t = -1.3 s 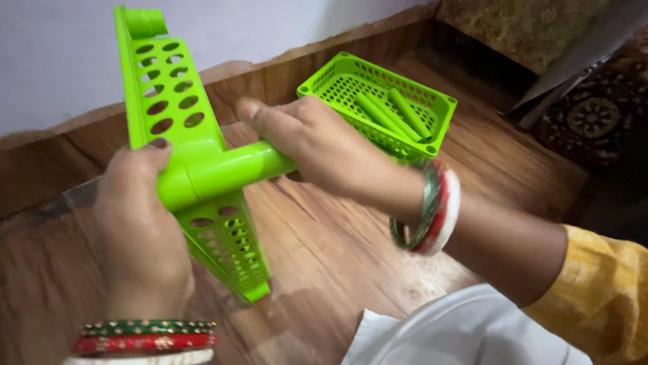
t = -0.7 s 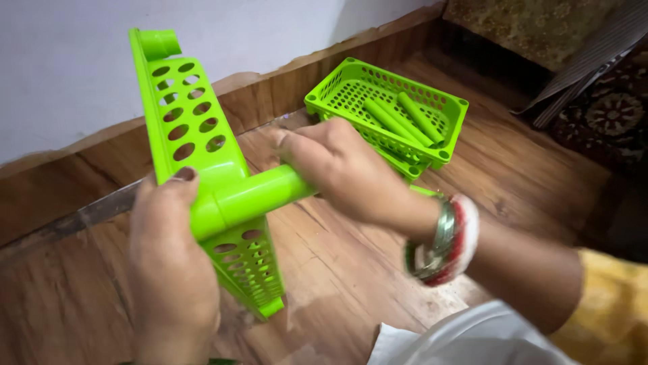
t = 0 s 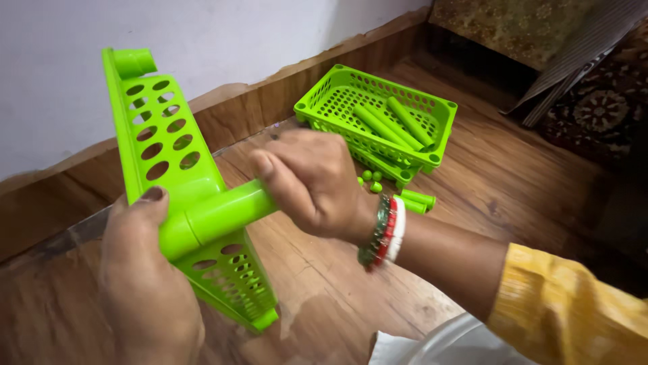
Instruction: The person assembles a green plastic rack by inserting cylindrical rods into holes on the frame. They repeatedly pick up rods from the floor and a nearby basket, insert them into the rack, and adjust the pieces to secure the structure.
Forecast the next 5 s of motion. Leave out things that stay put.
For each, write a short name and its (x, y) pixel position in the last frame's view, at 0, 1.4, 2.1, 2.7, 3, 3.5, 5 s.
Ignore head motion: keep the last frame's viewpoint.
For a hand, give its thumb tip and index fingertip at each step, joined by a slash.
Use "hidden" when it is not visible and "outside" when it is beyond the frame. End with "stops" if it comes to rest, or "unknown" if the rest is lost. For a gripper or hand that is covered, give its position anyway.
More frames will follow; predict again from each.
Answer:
green perforated plastic tray: (190, 198) (185, 202) (184, 212) (182, 205) (178, 202) (194, 192) (187, 206)
short green plastic rod: (235, 209) (225, 205) (236, 207) (238, 204) (234, 197) (251, 195) (239, 194)
left hand: (152, 210)/(176, 195) (150, 204)/(171, 194) (163, 205)/(173, 195) (154, 195)/(184, 187) (153, 195)/(185, 188) (181, 196)/(188, 188) (172, 193)/(180, 180)
right hand: (260, 164)/(272, 181) (261, 251)/(232, 170) (267, 232)/(270, 202) (255, 205)/(248, 189) (269, 224)/(261, 209) (260, 180)/(267, 168) (261, 197)/(254, 184)

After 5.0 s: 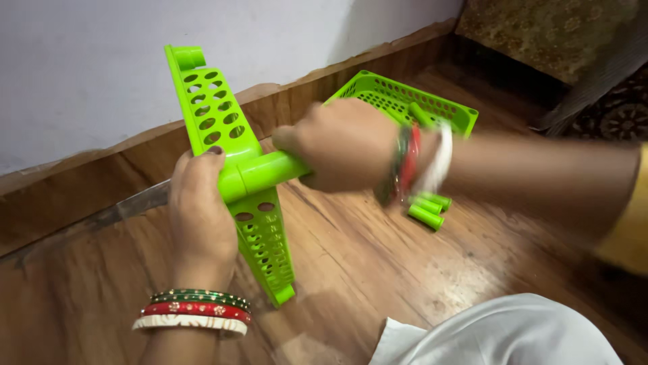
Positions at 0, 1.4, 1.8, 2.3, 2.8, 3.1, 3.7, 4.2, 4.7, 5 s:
green perforated plastic tray: (231, 174) (242, 166) (237, 166) (227, 172) (225, 173) stops
short green plastic rod: (275, 168) (290, 171) (272, 167) (257, 172) (246, 171) (246, 175) (242, 172) (245, 172) (238, 167) (246, 170)
left hand: (220, 161)/(226, 152) (228, 166)/(246, 162) (217, 161)/(220, 153) (188, 157)/(207, 142) (180, 155)/(199, 147) (175, 162)/(192, 145) (177, 155)/(196, 150) (183, 160)/(204, 164) (177, 156)/(196, 153) (190, 159)/(199, 159)
right hand: (295, 172)/(289, 160) (323, 199)/(326, 179) (291, 158)/(291, 140) (298, 212)/(299, 189) (279, 154)/(280, 144) (280, 186)/(270, 168) (266, 156)/(269, 148) (286, 191)/(271, 177) (271, 148)/(276, 142) (287, 193)/(277, 179)

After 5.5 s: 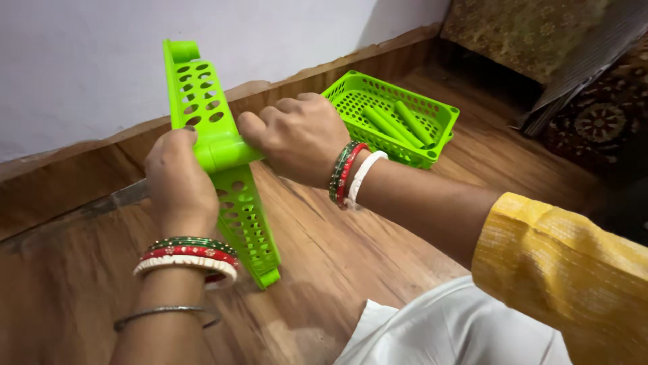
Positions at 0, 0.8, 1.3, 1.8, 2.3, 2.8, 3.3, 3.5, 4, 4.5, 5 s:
short green plastic rod: (239, 151) (242, 152) (242, 154) (241, 148) (246, 157) (247, 148) (258, 147) (258, 147) (262, 150) (264, 167) (262, 180)
left hand: (180, 138)/(198, 141) (184, 134)/(202, 142) (193, 140)/(196, 135) (181, 136)/(196, 142) (195, 143)/(202, 140) (181, 129)/(197, 138) (186, 126)/(204, 141) (189, 124)/(208, 137) (193, 128)/(210, 139) (193, 144)/(213, 147) (189, 154)/(202, 148)
right hand: (263, 139)/(265, 134) (262, 141)/(265, 133) (282, 175)/(284, 162) (264, 137)/(265, 131) (284, 180)/(289, 165) (261, 143)/(265, 130) (273, 171)/(281, 152) (256, 150)/(263, 130) (282, 182)/(292, 166) (275, 169)/(270, 154) (255, 210)/(261, 187)

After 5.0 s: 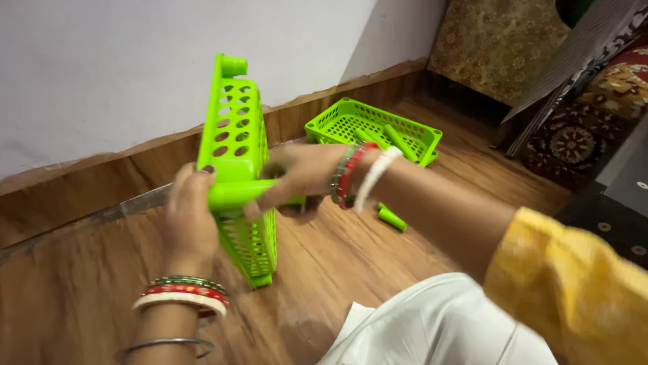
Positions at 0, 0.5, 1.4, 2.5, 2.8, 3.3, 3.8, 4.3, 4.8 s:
green perforated plastic tray: (239, 174) (238, 179) (259, 179) (256, 201) stops
short green plastic rod: (261, 193) (251, 203) (278, 275) (283, 282) stops
left hand: (203, 168)/(213, 163) (193, 178)/(218, 166) (258, 254)/(250, 238) (261, 304)/(235, 312) (335, 258)/(317, 248) (384, 227)/(359, 218) (391, 220)/(371, 211) (385, 226)/(371, 218) (368, 220)/(358, 215)
right hand: (258, 218)/(263, 199) (261, 200)/(262, 208) (295, 284)/(284, 263) (298, 277)/(290, 245) (348, 281)/(340, 257) (407, 237)/(411, 220) (414, 233)/(413, 220) (414, 229)/(409, 220) (402, 224)/(398, 221)

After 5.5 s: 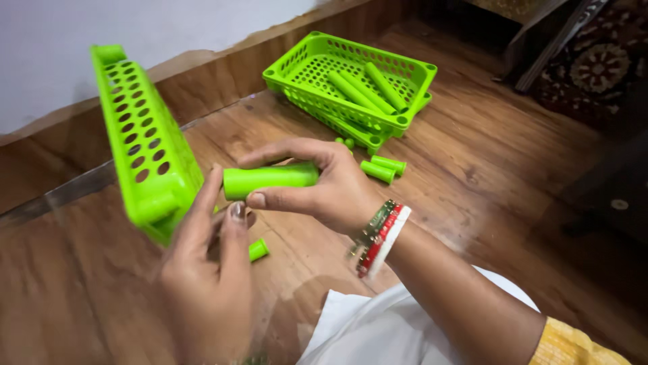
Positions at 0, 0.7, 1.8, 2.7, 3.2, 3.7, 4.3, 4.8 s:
green perforated plastic tray: (150, 152) (150, 152) (140, 162) (148, 162) (153, 165) stops
short green plastic rod: (255, 250) (255, 250) (249, 258) (250, 265) (245, 273) (246, 271) (248, 273) (252, 272)
short green plastic rod: (270, 180) (210, 195) (198, 186) (196, 201) (179, 208) (189, 207) (207, 206) (190, 209)
left hand: (238, 216)/(216, 179) (157, 230)/(140, 197) (163, 221)/(146, 193) (162, 227)/(124, 181) (148, 236)/(123, 187) (154, 233)/(126, 186) (164, 231)/(137, 183) (159, 236)/(133, 188)
right hand: (257, 201)/(246, 165) (207, 216)/(203, 180) (201, 200)/(190, 176) (212, 158)/(232, 184) (199, 193)/(216, 191) (204, 172)/(224, 198) (217, 181)/(233, 212) (210, 180)/(221, 189)

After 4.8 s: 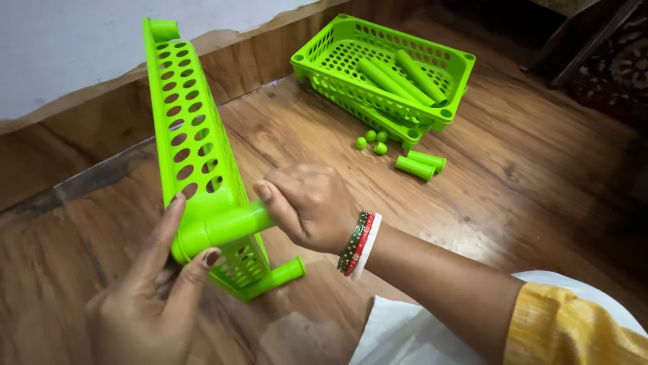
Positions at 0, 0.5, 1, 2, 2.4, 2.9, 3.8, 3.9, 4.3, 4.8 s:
green perforated plastic tray: (197, 167) (202, 170) (196, 163) (189, 166) stops
short green plastic rod: (278, 276) (283, 274) (279, 268) (273, 273) (278, 277) (272, 280) (266, 281) stops
short green plastic rod: (241, 222) (241, 218) (245, 222) (239, 224) (232, 225) (233, 218) (244, 213) (244, 214) (252, 212) (246, 212)
left hand: (204, 252)/(176, 198) (207, 246)/(178, 194) (203, 248)/(178, 203) (203, 254)/(170, 202) (215, 254)/(180, 199) (213, 248)/(177, 198) (218, 245)/(181, 194) stops
right hand: (262, 188)/(271, 197) (257, 179)/(268, 186) (261, 189)/(274, 204) (267, 215)/(273, 201) (258, 215)/(263, 206) (266, 213)/(267, 200) (274, 211)/(279, 205) (267, 196)/(277, 190) (288, 227)/(287, 216) (273, 196)/(276, 186)

